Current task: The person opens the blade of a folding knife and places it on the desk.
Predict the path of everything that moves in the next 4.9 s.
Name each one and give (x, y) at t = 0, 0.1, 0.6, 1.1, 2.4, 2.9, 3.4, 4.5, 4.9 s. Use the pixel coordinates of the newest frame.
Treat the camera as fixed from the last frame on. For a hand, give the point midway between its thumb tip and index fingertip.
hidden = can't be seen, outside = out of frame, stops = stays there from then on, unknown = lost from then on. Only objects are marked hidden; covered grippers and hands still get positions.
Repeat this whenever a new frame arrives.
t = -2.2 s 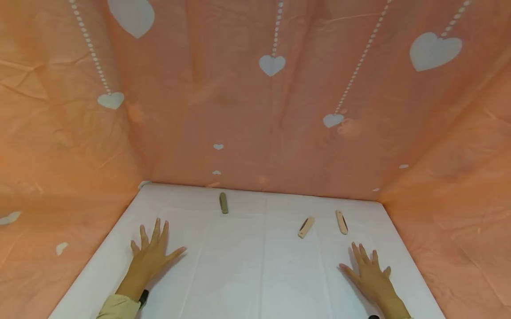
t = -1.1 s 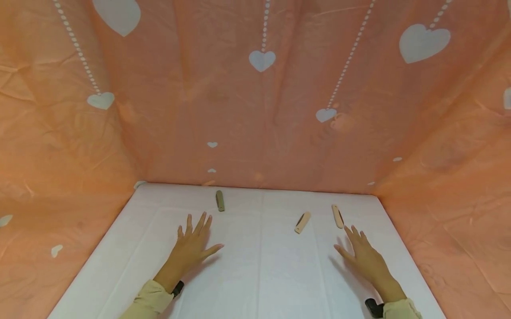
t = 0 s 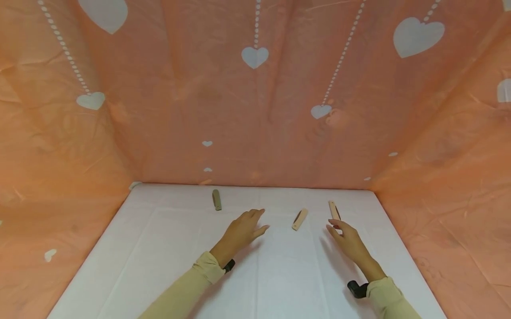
peach folding knife: (299, 220) (299, 220) (299, 220) (299, 220) (300, 216) (298, 211) (298, 205) (279, 227) (269, 241)
left hand: (263, 219) (267, 220) (281, 216) (290, 214) (295, 221) (293, 216) (294, 208) (275, 224) (265, 237)
right hand: (326, 223) (324, 223) (315, 219) (310, 219) (297, 220) (296, 216) (298, 207) (279, 226) (269, 236)

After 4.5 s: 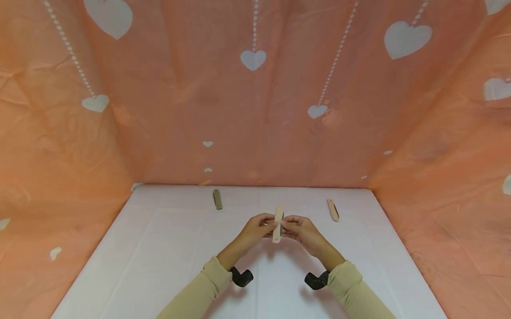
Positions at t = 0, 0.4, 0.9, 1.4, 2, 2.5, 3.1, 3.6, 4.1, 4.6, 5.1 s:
peach folding knife: (278, 224) (269, 238) (264, 240) (264, 243) (262, 248) (262, 248) (259, 245) (257, 244) (255, 241) (253, 238) (254, 235)
left hand: (275, 221) (265, 234) (262, 236) (261, 238) (260, 241) (260, 240) (255, 235) (252, 235) (248, 232) (245, 231) (243, 229)
right hand: (278, 223) (269, 233) (263, 236) (266, 237) (265, 240) (266, 239) (267, 235) (271, 236) (272, 234) (273, 233) (277, 231)

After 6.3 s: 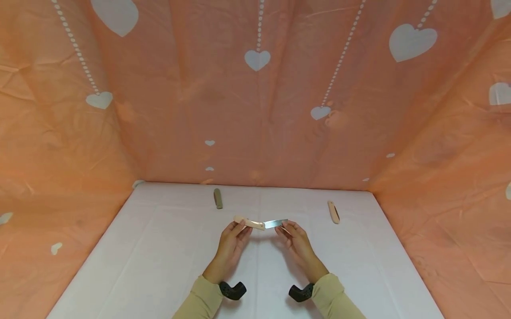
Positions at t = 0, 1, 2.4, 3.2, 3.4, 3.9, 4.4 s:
peach folding knife: (254, 224) (254, 220) (257, 211) stops
left hand: (240, 221) (240, 219) (243, 211) stops
right hand: (281, 224) (279, 222) (279, 213) (277, 210) stops

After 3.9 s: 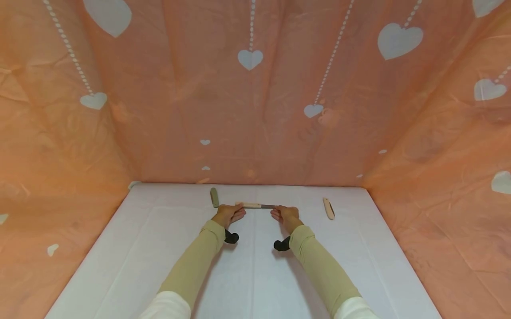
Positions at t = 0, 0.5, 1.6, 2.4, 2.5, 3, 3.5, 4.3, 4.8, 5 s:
green folding knife: (215, 198) (215, 198) (215, 198) (214, 198) (215, 197) (215, 196) (217, 199) (217, 201) (233, 198) (240, 201)
left hand: (240, 206) (240, 205) (211, 195) (208, 200) (209, 200) (210, 201) (211, 203) (212, 206) (226, 203) (233, 207)
right hand: (272, 207) (273, 207) (256, 198) (221, 197) (221, 197) unknown

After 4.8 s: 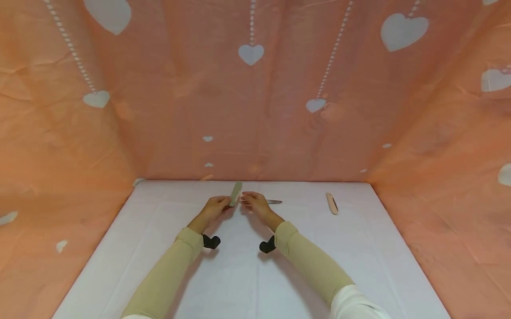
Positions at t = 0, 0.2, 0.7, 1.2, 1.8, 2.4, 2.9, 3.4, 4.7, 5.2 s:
green folding knife: (236, 194) (242, 197) (259, 210) (265, 225) (264, 231) (262, 231) (261, 235) (261, 235) (257, 233) (257, 231)
left hand: (229, 200) (236, 203) (252, 216) (257, 231) (260, 233) (260, 233) (260, 229) (260, 228) (257, 226) (255, 224)
right hand: (240, 195) (250, 195) (264, 206) (270, 222) (270, 229) stops

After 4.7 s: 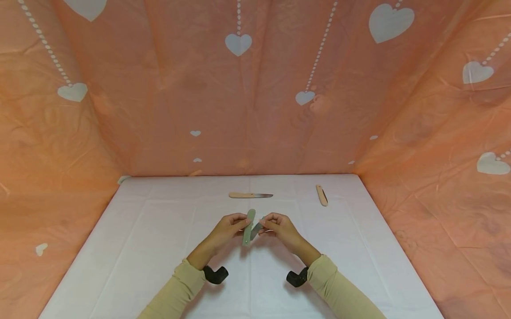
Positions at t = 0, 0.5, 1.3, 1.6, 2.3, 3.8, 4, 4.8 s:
green folding knife: (248, 228) (248, 225) (245, 222) (244, 221) (242, 218) (239, 214) stops
left hand: (248, 220) (246, 219) (242, 216) (241, 215) (237, 213) (231, 212) stops
right hand: (258, 223) (260, 223) (261, 222) (262, 221) (265, 219) (269, 217) stops

